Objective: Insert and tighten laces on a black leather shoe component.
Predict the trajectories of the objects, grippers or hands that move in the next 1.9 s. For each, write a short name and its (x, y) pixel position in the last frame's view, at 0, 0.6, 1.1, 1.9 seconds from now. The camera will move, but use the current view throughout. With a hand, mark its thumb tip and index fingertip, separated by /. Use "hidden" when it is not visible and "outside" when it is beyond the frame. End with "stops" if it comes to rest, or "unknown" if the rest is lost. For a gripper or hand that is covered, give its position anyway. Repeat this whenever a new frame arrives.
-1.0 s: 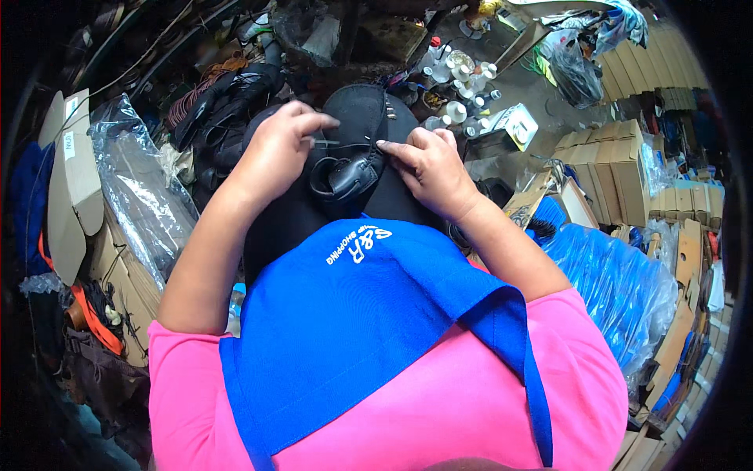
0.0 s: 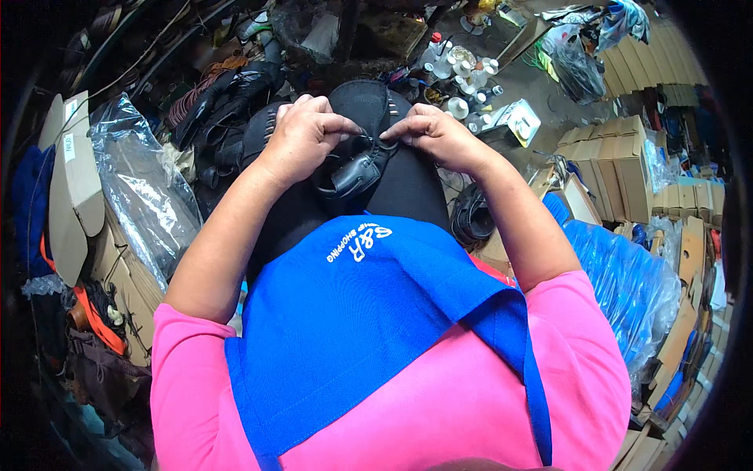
left hand: (339, 138)/(353, 132) (339, 138)/(353, 133) (356, 132)/(364, 127) (346, 143)/(351, 132)

